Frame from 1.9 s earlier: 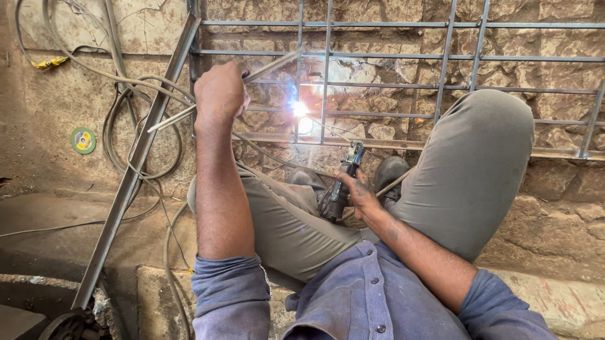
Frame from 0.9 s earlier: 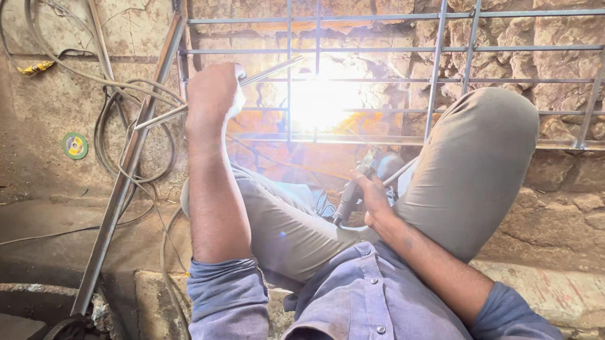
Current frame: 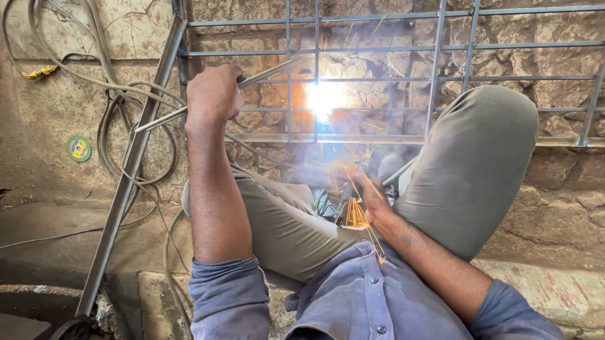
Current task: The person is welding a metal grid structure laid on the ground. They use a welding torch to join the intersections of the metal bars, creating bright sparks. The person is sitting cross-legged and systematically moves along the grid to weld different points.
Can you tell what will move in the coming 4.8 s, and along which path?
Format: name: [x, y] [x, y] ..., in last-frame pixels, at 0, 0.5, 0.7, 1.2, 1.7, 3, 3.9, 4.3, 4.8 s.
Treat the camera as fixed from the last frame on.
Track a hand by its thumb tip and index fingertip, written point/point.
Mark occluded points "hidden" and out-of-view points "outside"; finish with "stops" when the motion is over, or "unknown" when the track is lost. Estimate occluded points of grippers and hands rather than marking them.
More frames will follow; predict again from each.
black and blue welding electrode holder: [353, 187] [358, 181] [357, 181] [357, 180] [356, 180] [520, 45] [525, 14] [526, 4] outside
bundle of thin welding rods: [218, 94] [220, 93] [219, 93] [216, 92] [217, 94] [207, 122] hidden hidden hidden
left hand: [228, 93]/[237, 84] [230, 89]/[240, 80] [229, 87]/[239, 80] [227, 88]/[239, 80] [228, 90]/[239, 81] [212, 119]/[217, 132] [318, 139]/[327, 140] [316, 146]/[320, 145] [287, 167]/[292, 167]
right hand: [352, 173]/[354, 171] [353, 170]/[353, 170] [353, 170]/[354, 169] [351, 168]/[353, 168] [351, 170]/[353, 171] [561, 17]/[527, 9] unknown

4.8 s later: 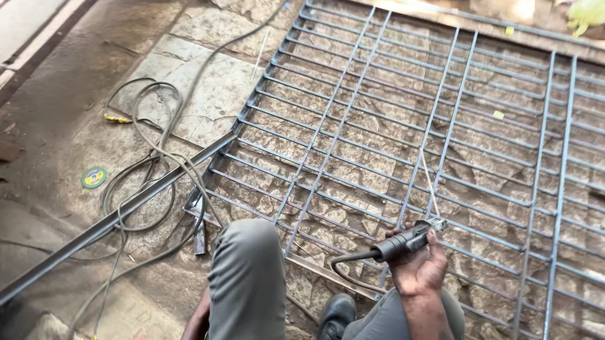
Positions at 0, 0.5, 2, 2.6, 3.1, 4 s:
black and blue welding electrode holder: [408, 240] [383, 231] [308, 199] [263, 217] [266, 212] [265, 210]
bundle of thin welding rods: hidden [221, 185] [249, 136] [243, 141] [245, 146] [246, 147]
left hand: [223, 309]/[227, 311] [223, 183]/[220, 194] [250, 133]/[254, 132] [254, 138]/[256, 136] [249, 147]/[252, 141] [250, 148]/[252, 143]
right hand: [431, 231]/[414, 225] [403, 222]/[388, 219] [298, 210]/[315, 197] [260, 233]/[276, 210] [263, 226]/[278, 205] [264, 224]/[277, 205]

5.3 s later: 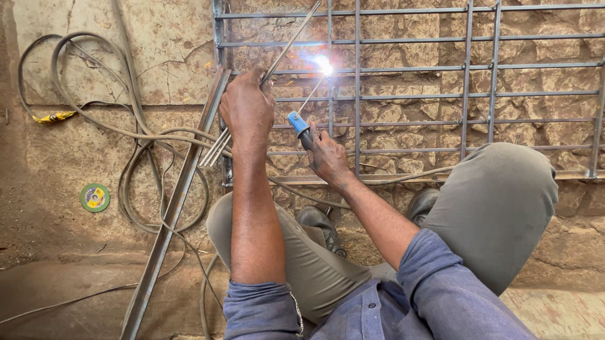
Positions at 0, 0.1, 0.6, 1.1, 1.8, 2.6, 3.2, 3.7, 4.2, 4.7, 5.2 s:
black and blue welding electrode holder: [304, 135] [304, 135] [306, 131] [307, 130] [314, 126] [311, 126] [315, 124] [317, 128] [302, 180] stops
bundle of thin welding rods: [261, 84] [261, 84] [260, 85] [262, 90] [263, 86] [264, 85] [262, 86] [255, 89] [252, 96] stops
right hand: [311, 152]/[315, 122] [310, 152]/[315, 122] [307, 149]/[318, 119] [307, 148]/[318, 118] [315, 145]/[328, 119] [311, 147]/[324, 118] [313, 146]/[328, 115] [317, 151]/[326, 119] [309, 198]/[313, 165] [307, 198]/[304, 167] [305, 200]/[310, 167]

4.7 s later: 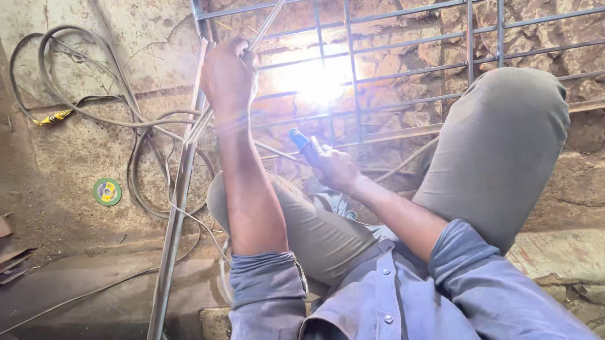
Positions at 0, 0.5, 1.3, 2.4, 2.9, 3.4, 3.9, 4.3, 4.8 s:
black and blue welding electrode holder: [308, 151] [306, 150] [306, 150] [305, 147] [315, 138] stops
right hand: [317, 169]/[309, 137] [315, 171]/[315, 137] [315, 171]/[313, 134] [314, 166]/[311, 134] [319, 160]/[327, 125] [318, 160]/[326, 124] [321, 161]/[326, 128] [320, 160]/[325, 132] [318, 162]/[323, 132]

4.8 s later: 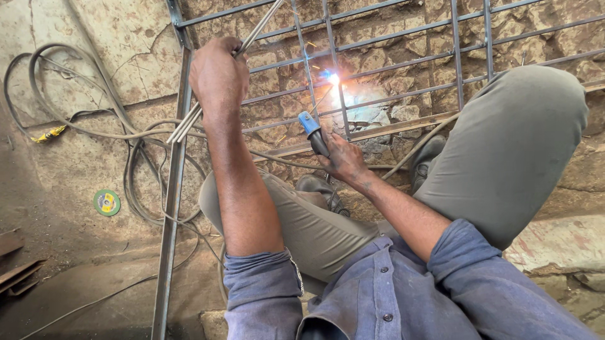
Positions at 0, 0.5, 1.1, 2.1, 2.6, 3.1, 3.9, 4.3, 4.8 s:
black and blue welding electrode holder: [315, 137] [351, 101] [379, 130] [371, 128] [362, 138] [361, 140] [356, 143] [355, 143] [387, 123]
bundle of thin welding rods: [229, 66] [210, 82] [214, 93] [215, 92] [216, 90] [217, 87] [218, 87] [218, 87] [224, 84]
left hand: [242, 57]/[240, 47] [233, 53]/[239, 46] [240, 62]/[236, 59] [242, 64]/[237, 59] [244, 65]/[238, 61] [238, 61]/[238, 63] [244, 60]/[239, 61] [242, 62]/[241, 60] [255, 60]/[247, 53]
right hand: [321, 158]/[325, 128] [348, 125]/[352, 99] [369, 141]/[383, 122] [366, 150]/[382, 120] [361, 164]/[370, 125] [361, 167]/[371, 128] [356, 169]/[363, 131] [356, 170]/[364, 131] [379, 148]/[395, 119]

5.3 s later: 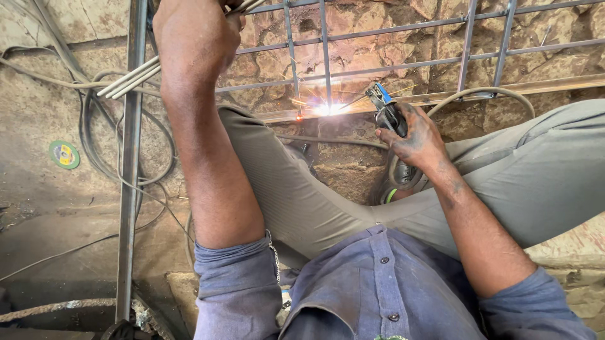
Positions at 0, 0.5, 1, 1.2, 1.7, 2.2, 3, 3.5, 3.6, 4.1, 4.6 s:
black and blue welding electrode holder: [388, 113] [386, 116] [381, 118] [379, 120] [376, 122] [374, 125] [369, 121] [370, 122] [369, 121] [427, 84] [351, 4]
bundle of thin welding rods: [194, 43] [198, 43] [197, 42] [197, 41] [197, 42] [199, 44] [197, 43] [197, 45] [196, 45] [183, 26] [232, 22]
left hand: [236, 17]/[229, 4] [242, 19]/[236, 6] [243, 20]/[234, 7] [242, 19]/[232, 7] [241, 20]/[232, 5] [242, 22]/[233, 5] [243, 22]/[236, 8] [240, 24]/[233, 8] [242, 25]/[233, 9] outside [243, 16]/[242, 2]
right hand: [379, 134]/[399, 106] [377, 135]/[393, 109] [375, 141]/[389, 116] [374, 143]/[387, 114] [370, 148]/[385, 111] [369, 150]/[384, 111] [365, 150]/[379, 113] [366, 150]/[377, 114] [364, 150]/[376, 115] [445, 77]/[422, 72] [334, 49]/[359, 15]

